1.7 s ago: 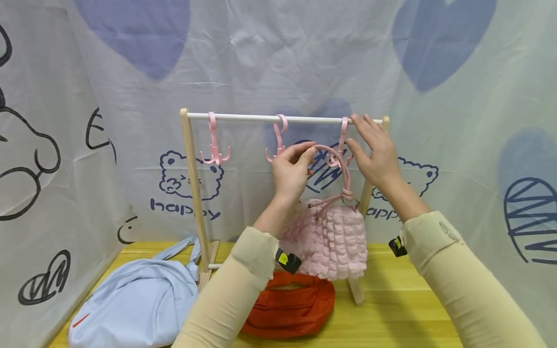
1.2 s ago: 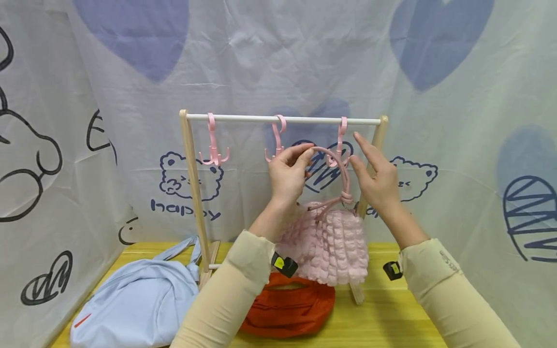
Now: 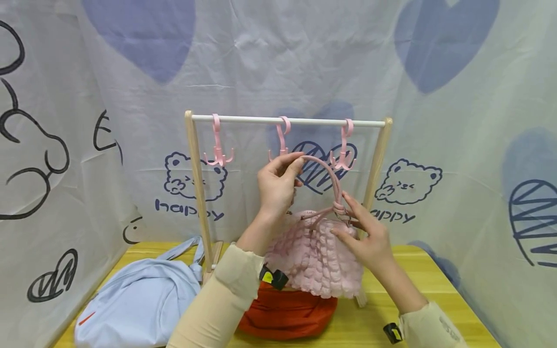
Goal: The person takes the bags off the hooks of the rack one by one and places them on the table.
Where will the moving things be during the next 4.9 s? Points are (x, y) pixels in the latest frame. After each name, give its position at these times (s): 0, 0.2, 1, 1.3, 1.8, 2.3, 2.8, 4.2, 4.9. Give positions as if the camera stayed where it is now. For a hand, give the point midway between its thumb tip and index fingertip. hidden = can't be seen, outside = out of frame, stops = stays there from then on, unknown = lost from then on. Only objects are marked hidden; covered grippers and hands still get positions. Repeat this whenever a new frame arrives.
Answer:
pink quilted handbag: (317, 255) (316, 257) (318, 266) (318, 268) (318, 266) (320, 262) (323, 259) (323, 269) (330, 274)
left hand: (300, 157) (299, 159) (297, 167) (296, 171) (293, 177) (294, 186) (290, 194) (277, 224) (289, 225)
right hand: (335, 212) (332, 218) (331, 223) (334, 222) (340, 217) (349, 210) (351, 205) (357, 212) (371, 217)

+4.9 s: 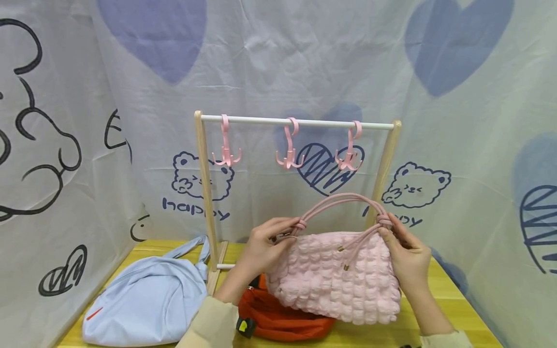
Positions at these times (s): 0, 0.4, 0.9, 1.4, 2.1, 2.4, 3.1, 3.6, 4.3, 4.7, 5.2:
pink quilted handbag: (336, 276) (349, 276) (369, 277) (395, 281) (428, 285) (437, 289) (432, 293) (425, 304) (421, 311) stops
left hand: (295, 227) (308, 222) (330, 224) (354, 230) (380, 238) (387, 242) (381, 247) (375, 257) (372, 267) stops
right hand: (378, 220) (390, 219) (405, 220) (423, 222) (443, 220) (446, 222) (441, 230) (437, 243) (427, 258) (427, 265) (428, 267)

